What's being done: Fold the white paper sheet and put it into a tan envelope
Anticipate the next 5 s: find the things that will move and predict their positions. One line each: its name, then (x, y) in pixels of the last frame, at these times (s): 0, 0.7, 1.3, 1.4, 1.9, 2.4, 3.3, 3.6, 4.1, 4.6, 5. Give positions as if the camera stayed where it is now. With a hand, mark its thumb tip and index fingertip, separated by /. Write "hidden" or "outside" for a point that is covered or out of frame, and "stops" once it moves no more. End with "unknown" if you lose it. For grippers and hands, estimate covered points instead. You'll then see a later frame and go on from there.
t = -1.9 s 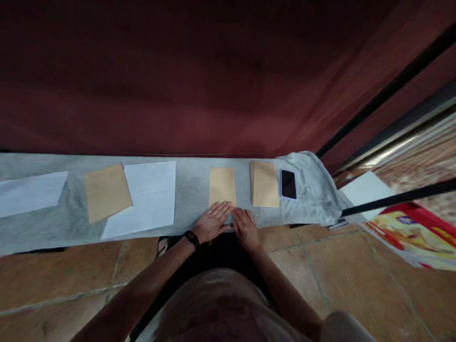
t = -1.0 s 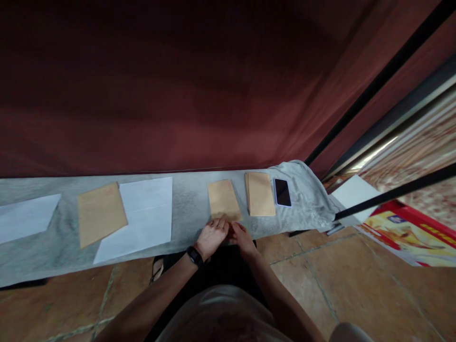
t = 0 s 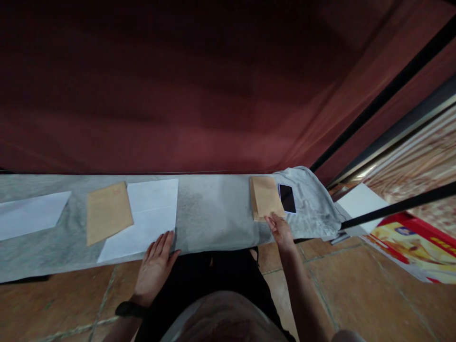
white paper sheet: (145, 218) (146, 216) (201, 217) (204, 218) (207, 209) stops
left hand: (176, 251)/(173, 235) (161, 249)/(171, 241) (224, 247)/(231, 239) (228, 247)/(231, 238) (209, 235)/(206, 222) (205, 224)/(202, 210) (205, 195)/(203, 186) (196, 193)/(191, 185) (172, 227)/(182, 213) (176, 244)/(192, 234) (178, 244)/(194, 234)
right hand: (270, 214)/(273, 217) (263, 222)/(258, 224) (224, 224)/(223, 227) (224, 225)/(225, 227) (229, 218)/(228, 216) (209, 221)/(210, 210) (208, 192)/(210, 184) (216, 189)/(220, 180) (225, 212)/(224, 202) (226, 237)/(225, 223) (227, 242)/(225, 227)

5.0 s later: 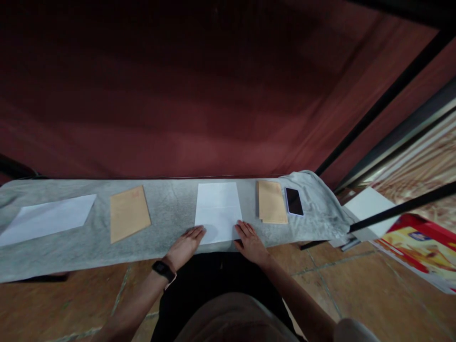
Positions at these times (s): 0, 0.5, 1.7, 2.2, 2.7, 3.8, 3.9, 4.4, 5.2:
left hand: (192, 243)/(207, 234) (200, 244)/(210, 236) (195, 221)/(185, 210) (199, 226)/(193, 212) (207, 225)/(204, 211) (201, 222)/(193, 211) (204, 222)/(196, 211) (214, 228)/(210, 215) (233, 219)/(227, 207)
right hand: (237, 242)/(236, 228) (238, 240)/(233, 229) (240, 221)/(237, 223) (243, 221)/(242, 222) (223, 218)/(221, 211) (236, 213)/(241, 202) (236, 214)/(241, 204) (222, 228)/(225, 215) (233, 227)/(236, 214)

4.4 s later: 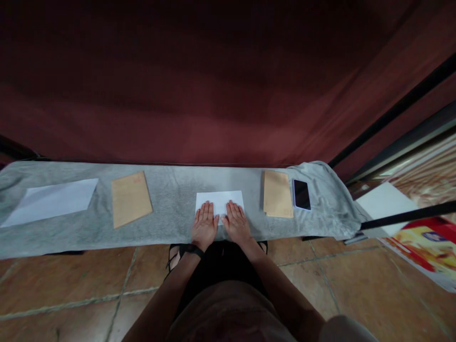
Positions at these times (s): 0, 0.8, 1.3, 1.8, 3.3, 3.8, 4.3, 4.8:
left hand: (216, 218)/(212, 204) (235, 209)/(230, 197) (216, 207)/(209, 195) (212, 208)/(207, 196) (210, 209)/(204, 197) (210, 208)/(207, 194) (216, 208)/(214, 196) (201, 208)/(195, 197)
right hand: (224, 219)/(227, 205) (235, 218)/(238, 205) (233, 214)/(237, 202) (218, 207)/(220, 196) (239, 203)/(237, 198) (233, 207)/(232, 197) (220, 205)/(222, 194) (236, 205)/(240, 194)

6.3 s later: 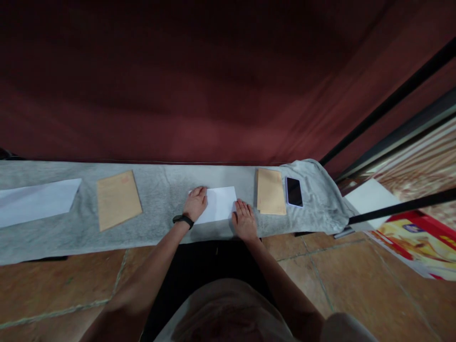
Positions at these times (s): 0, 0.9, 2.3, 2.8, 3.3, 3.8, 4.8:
white paper sheet: (214, 204) (215, 206) (214, 207) (216, 212) (215, 212) (216, 216) (219, 196)
left hand: (205, 198)/(206, 189) (203, 198)/(200, 199) (239, 211)/(239, 201) (201, 214)/(204, 203) (196, 215)/(194, 212) (205, 221)/(202, 217) (205, 199)/(201, 198)
right hand: (234, 215)/(236, 203) (240, 202)/(239, 199) (232, 231)/(225, 230) (232, 231)/(224, 229) (231, 234)/(222, 232) (229, 242)/(222, 240) (240, 197)/(241, 188)

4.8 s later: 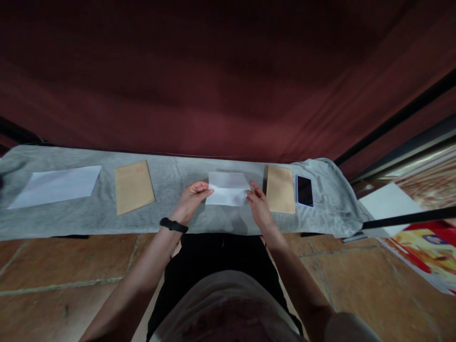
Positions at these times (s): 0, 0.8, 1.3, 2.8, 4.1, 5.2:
white paper sheet: (228, 190) (229, 203) stops
left hand: (215, 191)/(210, 190) (209, 223)/(217, 215) (214, 209)/(215, 203) (226, 209)/(224, 196) (242, 203)/(239, 191) (228, 209)/(222, 194)
right hand: (249, 193)/(250, 183) (244, 213)/(242, 215) (244, 206)/(244, 210) (231, 209)/(234, 197) (244, 210)/(246, 199) (238, 207)/(240, 195)

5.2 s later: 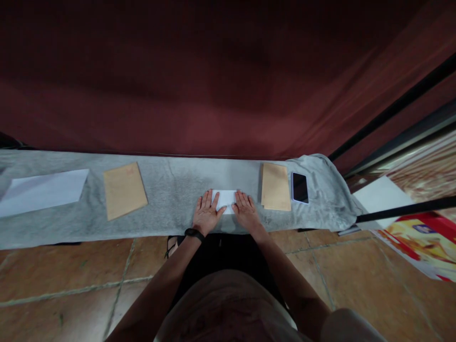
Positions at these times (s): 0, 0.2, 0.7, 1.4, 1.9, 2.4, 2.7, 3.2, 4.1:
white paper sheet: (226, 200) (225, 201) (225, 201) (225, 201) (225, 201) (225, 201) (225, 201) (227, 201) (226, 187)
left hand: (224, 209)/(217, 194) (224, 211)/(216, 195) (215, 209)/(211, 196) (243, 213)/(240, 199) (224, 205)/(218, 193) (246, 209)/(245, 197) (238, 205)/(233, 191) (225, 211)/(219, 198) (211, 189)/(212, 190)
right hand: (234, 207)/(236, 194) (235, 204)/(237, 193) (240, 217)/(239, 205) (243, 222)/(239, 213) (243, 222)/(240, 212) (243, 222)/(240, 213) (243, 222)/(240, 211) (244, 219)/(243, 207) (242, 206)/(246, 193)

